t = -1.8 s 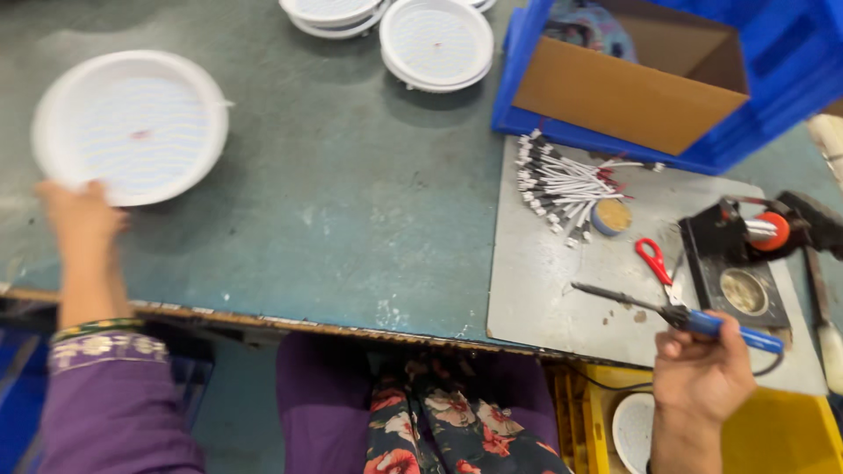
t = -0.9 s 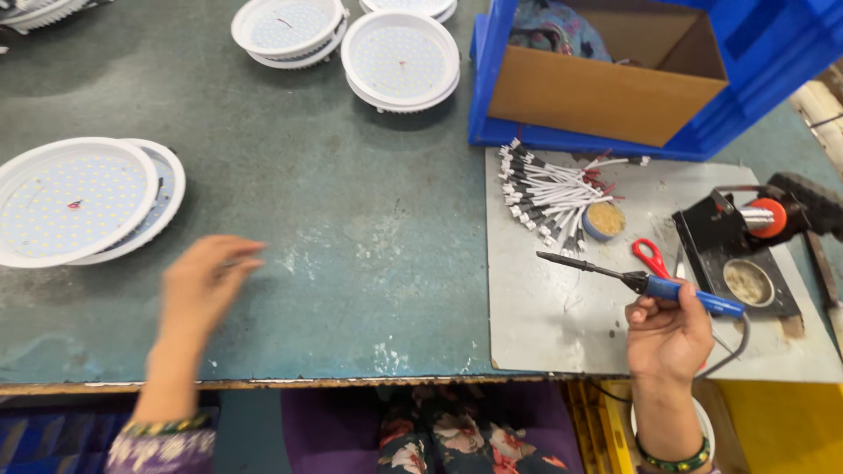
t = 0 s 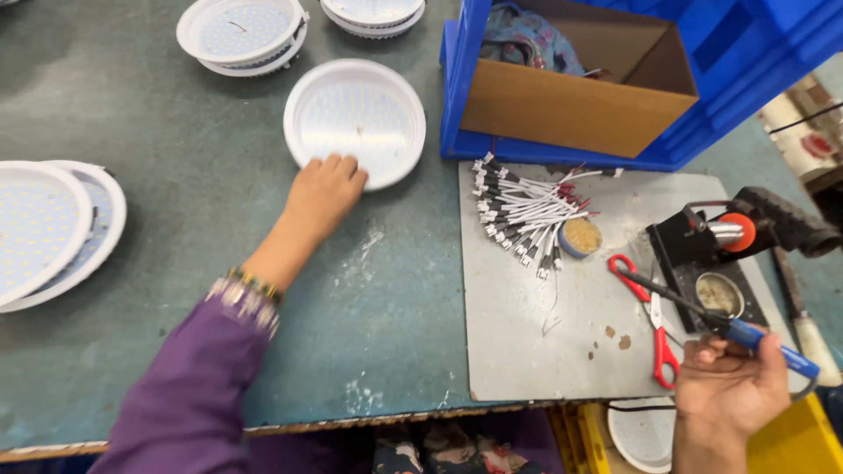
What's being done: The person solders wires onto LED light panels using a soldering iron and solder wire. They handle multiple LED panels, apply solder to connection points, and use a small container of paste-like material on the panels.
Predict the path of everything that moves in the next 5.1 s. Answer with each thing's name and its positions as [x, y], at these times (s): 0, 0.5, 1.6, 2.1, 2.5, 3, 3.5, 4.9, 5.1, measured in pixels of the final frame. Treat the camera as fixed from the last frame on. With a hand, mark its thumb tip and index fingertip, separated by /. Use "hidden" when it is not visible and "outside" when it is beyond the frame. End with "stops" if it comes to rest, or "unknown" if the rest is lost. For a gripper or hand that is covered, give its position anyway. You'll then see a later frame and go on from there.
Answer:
white round LED panel: [356, 124] [330, 186] [330, 186] [330, 186] [330, 186] [330, 186] [330, 186] [309, 196] [309, 196]
white round LED panel: [356, 130] [313, 211] stops
blue-handled soldering iron: [722, 324] [750, 345] [759, 366] [833, 392] outside outside [827, 244] stops
small blue tin of flux paste: [580, 237] [580, 237] [557, 222] [519, 241] [356, 337] [380, 357] [426, 373] [591, 351] [587, 346]
left hand: [349, 188]/[353, 182] [427, 273]/[420, 256] [557, 249]/[544, 201] [515, 267]/[504, 229] [364, 367]/[341, 322] [384, 388]/[358, 343] [430, 403]/[406, 353] [248, 183]/[230, 182] [246, 175]/[231, 177]
right hand: [772, 343]/[746, 347] [809, 369]/[770, 370] [810, 399]/[766, 397] outside/[834, 415] outside outside outside/[830, 285] [595, 372]/[589, 316] [602, 357]/[584, 313]

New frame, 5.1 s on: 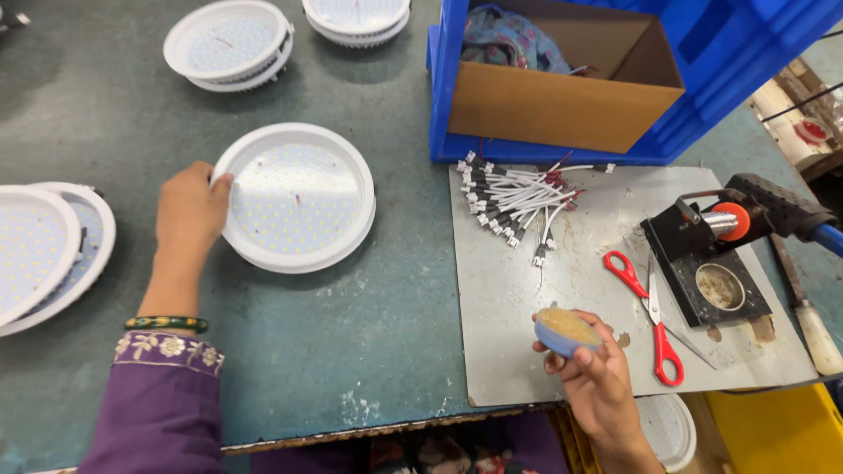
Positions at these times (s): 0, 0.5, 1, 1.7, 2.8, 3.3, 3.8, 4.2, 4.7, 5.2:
white round LED panel: [294, 195] [373, 298] [424, 335] stops
small blue tin of flux paste: [568, 333] [597, 319] [589, 324] [460, 351] [554, 323] [570, 323] [577, 326] [576, 329] [569, 329] [566, 329]
left hand: [230, 176]/[215, 179] [294, 275]/[291, 270] [361, 345]/[347, 321] [423, 356]/[419, 346] [430, 330]/[420, 326] [420, 320]/[407, 320] [414, 304]/[402, 301] [400, 317]/[393, 312] [434, 333]/[431, 328] [430, 326]/[423, 320]
right hand: [581, 342]/[565, 302] [620, 338]/[588, 297] [609, 349]/[585, 312] [451, 384]/[463, 327] [542, 338]/[572, 295] [563, 336]/[589, 300] [572, 347]/[595, 312] [573, 353]/[594, 315] [566, 349]/[589, 305] [560, 349]/[583, 304]

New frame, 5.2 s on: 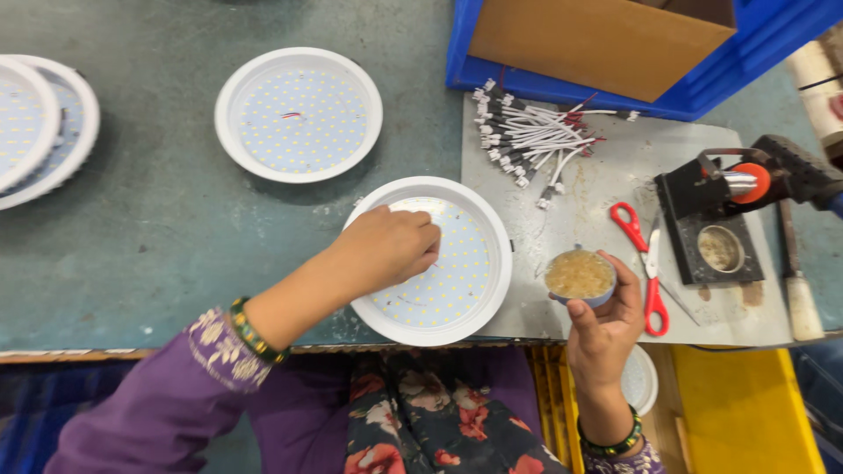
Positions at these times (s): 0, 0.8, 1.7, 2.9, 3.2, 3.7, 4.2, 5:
small blue tin of flux paste: [580, 278] [567, 269] [584, 269] [602, 275] [571, 270] [476, 272] [446, 282] [446, 280]
left hand: [431, 259]/[424, 251] [416, 260]/[403, 253] [431, 277]/[430, 263] [424, 262]/[419, 260] [407, 268]/[400, 261] [424, 277]/[417, 271] [425, 287]/[421, 281] [425, 284]/[424, 276]
right hand: [571, 299]/[601, 254] [562, 292]/[590, 247] [579, 296]/[607, 249] [601, 299]/[625, 257] [566, 298]/[591, 254] [461, 304]/[487, 247] [440, 318]/[448, 258] [441, 315]/[448, 261]

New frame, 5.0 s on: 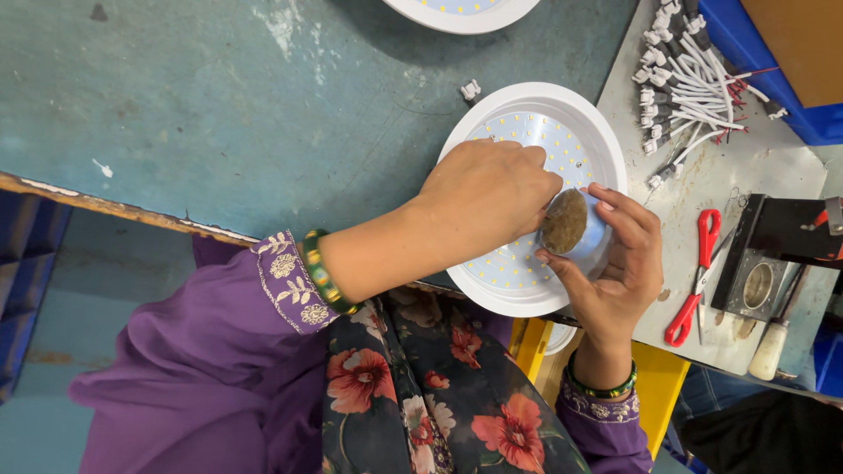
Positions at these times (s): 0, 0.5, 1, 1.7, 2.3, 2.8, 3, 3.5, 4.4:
white round LED panel: [461, 4] [461, 4] [461, 4] [461, 4] [461, 4] outside [350, 6] [402, 98] [402, 98]
small blue tin of flux paste: [573, 222] [573, 223] [644, 229] [737, 261] [738, 283] [730, 291] [718, 256] [766, 240] [693, 167]
left hand: [537, 210]/[536, 198] [538, 214]/[537, 198] [549, 207]/[539, 200] [514, 105]/[490, 24] [513, 1]/outside [374, 59]/[360, 13] [423, 160]/[418, 114] outside [377, 137]/[377, 102]
right hand: [533, 252]/[600, 207] [537, 253]/[600, 210] [596, 255]/[679, 221] [733, 292]/[764, 251] [740, 314]/[752, 272] [731, 319]/[747, 276] [723, 294]/[746, 232] [776, 306]/[792, 210] [727, 210]/[695, 149]

